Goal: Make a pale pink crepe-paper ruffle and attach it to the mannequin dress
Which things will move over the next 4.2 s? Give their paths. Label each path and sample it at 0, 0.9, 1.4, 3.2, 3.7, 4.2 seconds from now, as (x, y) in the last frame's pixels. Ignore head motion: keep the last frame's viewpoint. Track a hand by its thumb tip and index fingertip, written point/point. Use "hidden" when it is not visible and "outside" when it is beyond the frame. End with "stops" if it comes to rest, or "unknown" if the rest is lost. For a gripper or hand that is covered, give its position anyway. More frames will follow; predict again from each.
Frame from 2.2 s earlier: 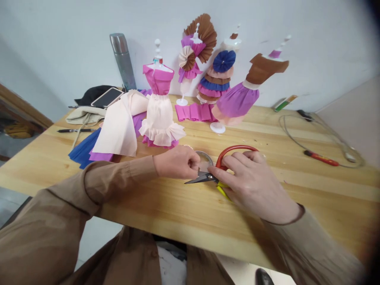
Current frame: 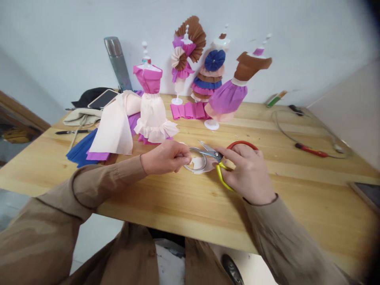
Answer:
scissors with red and yellow handles: (220, 158) (244, 148) (246, 150) (217, 135) (223, 136) (234, 141)
mini mannequin with pink bodice and pale pink ruffled skirt: (151, 101) (151, 101) (151, 101) (139, 170) (143, 168) (146, 166)
left hand: (189, 161)/(185, 167) (208, 160)/(204, 162) (197, 129)/(165, 142) (133, 182)/(142, 170) unknown
right hand: (220, 160)/(215, 152) (231, 152)/(235, 139) (235, 155)/(240, 142) (191, 145)/(199, 133) (197, 141)/(204, 128) (203, 150)/(211, 139)

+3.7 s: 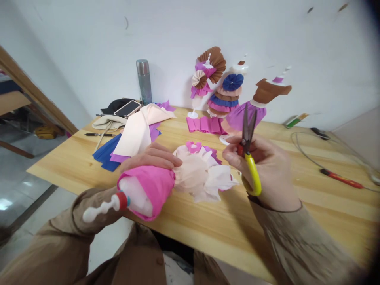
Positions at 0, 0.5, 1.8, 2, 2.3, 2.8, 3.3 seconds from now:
scissors with red and yellow handles: (247, 152) (258, 158) (215, 148) (216, 145) (221, 143) (223, 141) (226, 142)
mini mannequin with pink bodice and pale pink ruffled skirt: (174, 172) (174, 171) (181, 138) (184, 130) (185, 123) (184, 120) (184, 120)
right hand: (221, 154)/(227, 143) (226, 163)/(233, 154) (199, 153)/(207, 149) (199, 150)/(207, 145) (204, 146)/(211, 139) (206, 145)/(214, 141) (210, 144)/(216, 139)

